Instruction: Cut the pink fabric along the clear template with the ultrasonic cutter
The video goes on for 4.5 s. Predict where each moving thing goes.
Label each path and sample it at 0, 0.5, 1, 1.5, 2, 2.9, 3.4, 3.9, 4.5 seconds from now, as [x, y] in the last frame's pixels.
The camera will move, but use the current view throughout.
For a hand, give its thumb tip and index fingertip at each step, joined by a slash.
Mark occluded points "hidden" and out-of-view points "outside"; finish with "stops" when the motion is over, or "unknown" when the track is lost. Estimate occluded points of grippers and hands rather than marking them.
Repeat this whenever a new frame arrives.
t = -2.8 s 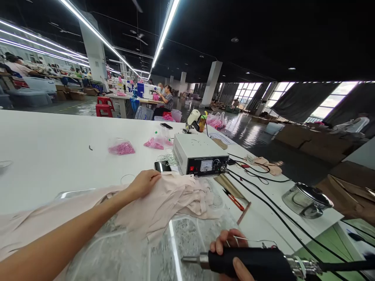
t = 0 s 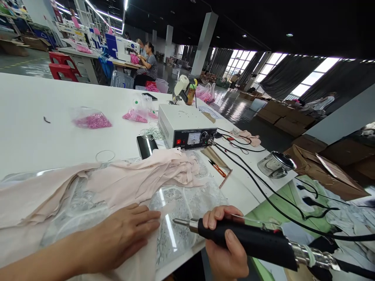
black handheld ultrasonic cutter: [249, 240] [245, 232] [243, 228] [241, 225] [238, 222] [238, 220] [233, 215] [228, 216] [221, 212]
pale pink fabric piece: [141, 255] [143, 247] [144, 245] [144, 245] [144, 245] [144, 246] [144, 247] [141, 250] [142, 250]
left hand: [143, 236]/[162, 230] [144, 225]/[168, 221] [145, 229]/[165, 228] [142, 230]/[165, 228] [138, 233]/[165, 228] [138, 234]/[166, 228] [138, 238]/[166, 229] [142, 235]/[164, 227] [141, 236]/[165, 229]
right hand: [230, 228]/[226, 214] [228, 219]/[225, 208] [227, 216]/[224, 206] [228, 216]/[225, 205] [226, 213]/[223, 205] [220, 209]/[218, 206] [216, 204]/[215, 202] [212, 207]/[210, 203] [202, 203]/[200, 202]

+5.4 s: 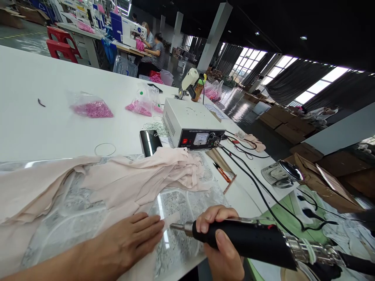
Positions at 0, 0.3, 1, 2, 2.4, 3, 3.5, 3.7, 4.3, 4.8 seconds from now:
black handheld ultrasonic cutter: [246, 240] [254, 242] [272, 258] [261, 240] [265, 241] [255, 237] [262, 242] [264, 243] [263, 243] [259, 240]
pale pink fabric piece: [142, 261] [144, 266] [141, 270] outside [142, 262] [142, 257] [145, 256] [145, 254] [151, 253] [149, 254]
left hand: [142, 242]/[169, 238] [145, 246]/[169, 243] outside/[149, 261] outside/[146, 254] outside/[152, 250] [143, 276]/[155, 249] [146, 275]/[154, 247] [154, 275]/[162, 243] outside/[179, 242] [167, 279]/[179, 243]
right hand: [224, 229]/[220, 224] [231, 229]/[227, 220] [241, 243]/[237, 232] [234, 238]/[228, 227] [241, 245]/[232, 232] [240, 258]/[237, 237] [250, 259]/[240, 239] [249, 266]/[243, 243] outside/[244, 242] outside/[239, 239]

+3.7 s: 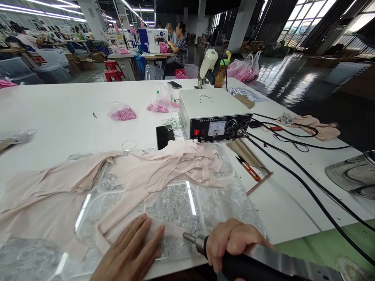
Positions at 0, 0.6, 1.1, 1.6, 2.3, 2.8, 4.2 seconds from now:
black handheld ultrasonic cutter: [267, 267] [265, 267] [263, 261] [238, 244] [228, 239] [215, 235] [194, 230]
left hand: [151, 254]/[163, 229] [170, 266]/[177, 232] [171, 263]/[178, 234] [172, 264]/[177, 233] [175, 267]/[177, 231] [174, 269]/[175, 233] [172, 256]/[175, 233]
right hand: outside/[233, 256] outside/[232, 255] outside/[231, 250] [215, 247]/[209, 229] [207, 243]/[202, 231] [193, 238]/[191, 224] [168, 230]/[170, 218]

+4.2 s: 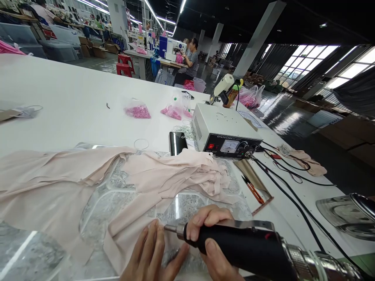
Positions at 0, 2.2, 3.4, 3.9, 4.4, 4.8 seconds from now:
black handheld ultrasonic cutter: [237, 244] [236, 244] [229, 237] [289, 263] outside outside
pale pink fabric piece: [152, 244] hidden hidden [152, 253] [156, 250] [167, 247]
right hand: [209, 240]/[207, 228] [204, 235]/[206, 227] [202, 228]/[202, 221] [257, 246]/[249, 232] [278, 263]/[268, 248] outside/[294, 267]

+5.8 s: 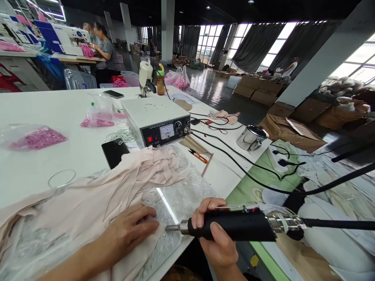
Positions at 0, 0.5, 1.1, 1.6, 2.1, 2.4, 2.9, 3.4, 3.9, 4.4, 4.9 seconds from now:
black handheld ultrasonic cutter: [233, 225] [231, 230] [231, 230] [232, 231] [235, 232] [233, 234] [229, 235] [229, 233] [226, 234] stops
pale pink fabric piece: [136, 255] [132, 260] [134, 254] [134, 253] [132, 259] [132, 262] [132, 264] [133, 262] stops
left hand: [152, 227]/[157, 227] [150, 235]/[166, 236] [150, 231]/[166, 235] [148, 231]/[167, 236] [150, 233]/[167, 237] stops
right hand: [215, 223]/[211, 211] [213, 226]/[209, 216] [211, 226]/[208, 216] [211, 227]/[207, 216] [215, 227]/[212, 217] [214, 228]/[211, 218] [208, 229]/[205, 219] [208, 228]/[204, 218] [203, 228]/[200, 218] [201, 228]/[200, 221] [199, 230]/[199, 225]

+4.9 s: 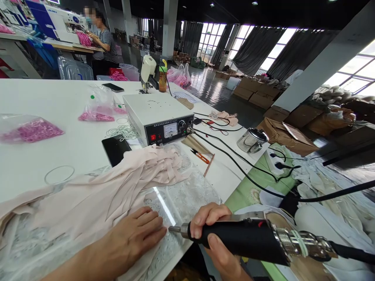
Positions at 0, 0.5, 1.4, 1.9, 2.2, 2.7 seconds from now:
black handheld ultrasonic cutter: [237, 238] [238, 236] [232, 231] [225, 228] [233, 230] [239, 232]
pale pink fabric piece: [139, 261] [141, 259] [139, 261] [139, 259] [141, 260] [150, 251]
left hand: [156, 234]/[169, 237] [153, 233]/[170, 236] [148, 234]/[163, 233] [148, 233]/[162, 233] [143, 240]/[162, 232] [144, 259]/[164, 242]
right hand: [211, 232]/[209, 226] [212, 232]/[209, 222] [208, 226]/[206, 219] [196, 223]/[197, 217] [207, 226]/[204, 218] [215, 233]/[210, 224]

